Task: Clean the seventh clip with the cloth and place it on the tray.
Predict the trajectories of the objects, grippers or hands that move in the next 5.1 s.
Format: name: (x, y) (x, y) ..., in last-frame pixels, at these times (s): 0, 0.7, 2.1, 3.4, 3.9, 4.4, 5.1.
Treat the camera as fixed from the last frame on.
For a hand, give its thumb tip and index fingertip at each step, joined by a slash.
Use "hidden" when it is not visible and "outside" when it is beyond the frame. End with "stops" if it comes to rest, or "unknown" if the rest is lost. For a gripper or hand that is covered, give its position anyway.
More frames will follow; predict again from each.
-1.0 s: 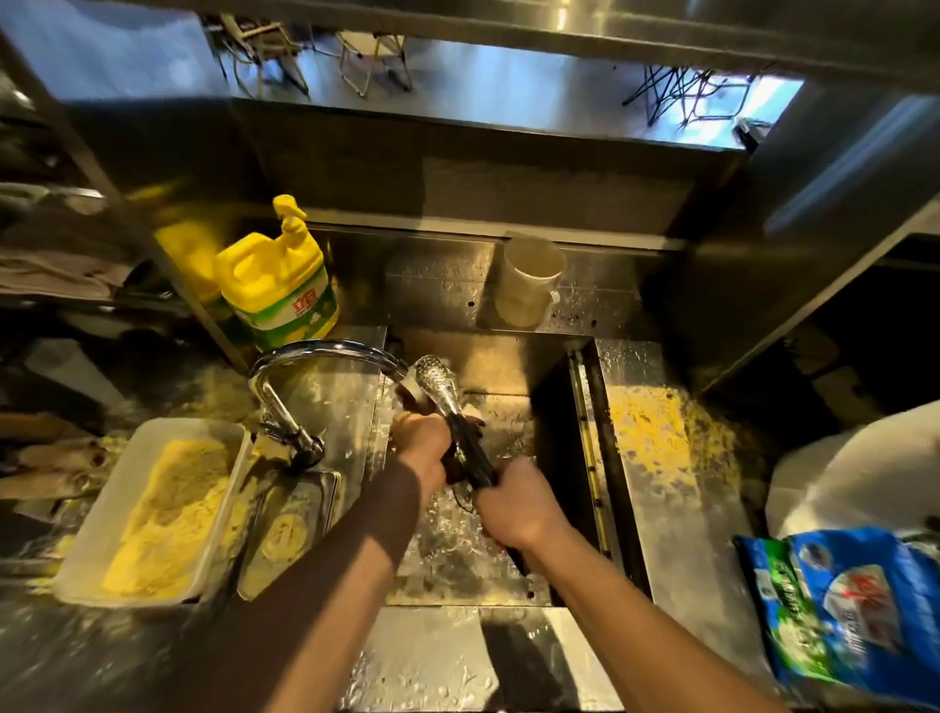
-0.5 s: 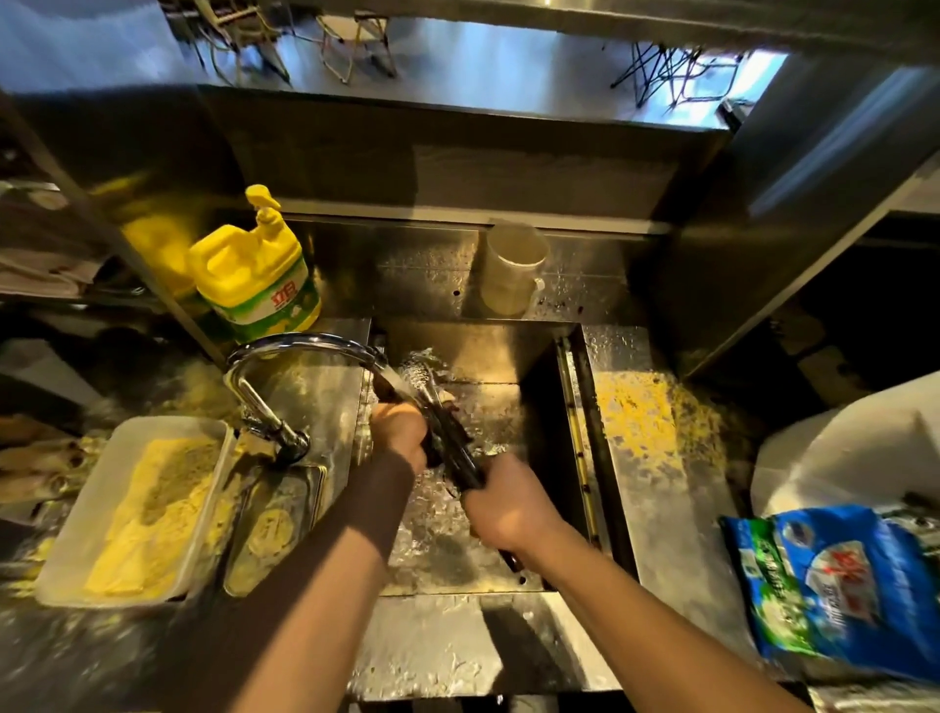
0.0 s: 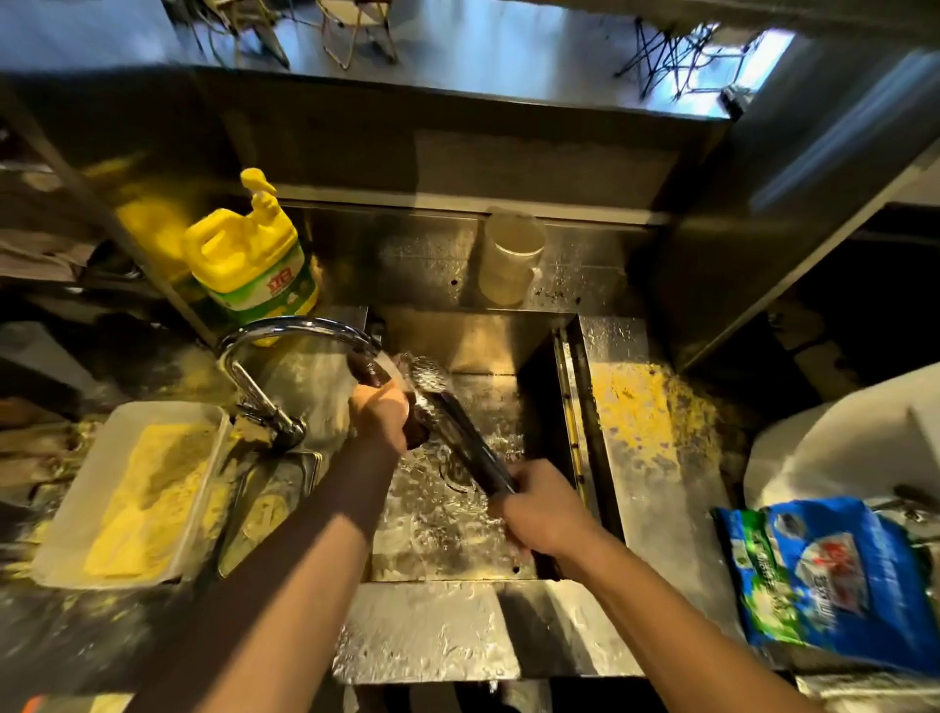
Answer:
metal tongs: (464, 438) (453, 414) (443, 426) (505, 411) (571, 403) outside hidden
dark brown cloth: (397, 400) (413, 411) (410, 414) (403, 446) (483, 457) (773, 581) outside
left hand: (399, 385)/(395, 386) (403, 379)/(431, 385) (426, 388)/(430, 385) (408, 415)/(405, 428) (497, 435)/(502, 440) (810, 561)/(807, 564) outside
right hand: (490, 507)/(481, 498) (470, 490)/(459, 432) (465, 479)/(465, 480) (509, 473)/(505, 471) (603, 484)/(586, 449) outside unknown

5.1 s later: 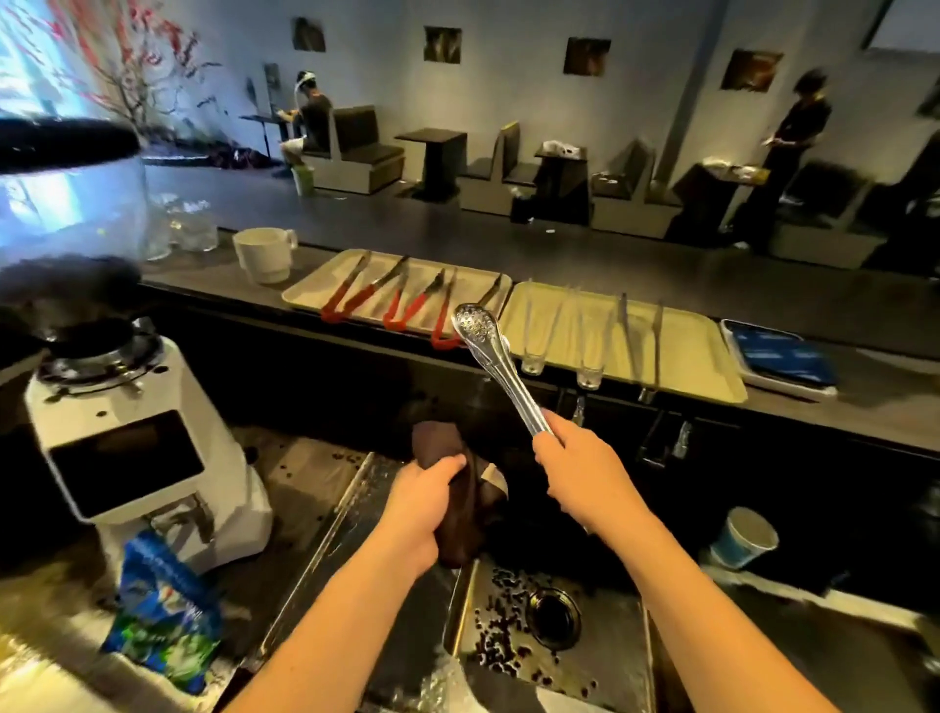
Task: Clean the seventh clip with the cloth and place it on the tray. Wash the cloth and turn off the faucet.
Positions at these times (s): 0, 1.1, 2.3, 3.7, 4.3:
metal tongs: (507, 376) (705, 351) hidden hidden hidden
dark brown cloth: (457, 491) (591, 442) (173, 649) outside outside
left hand: (464, 460)/(469, 468) (598, 415)/(605, 420) (169, 619)/(191, 607) outside unknown
right hand: (539, 432)/(521, 422) (692, 364)/(727, 361) (205, 562)/(202, 554) unknown

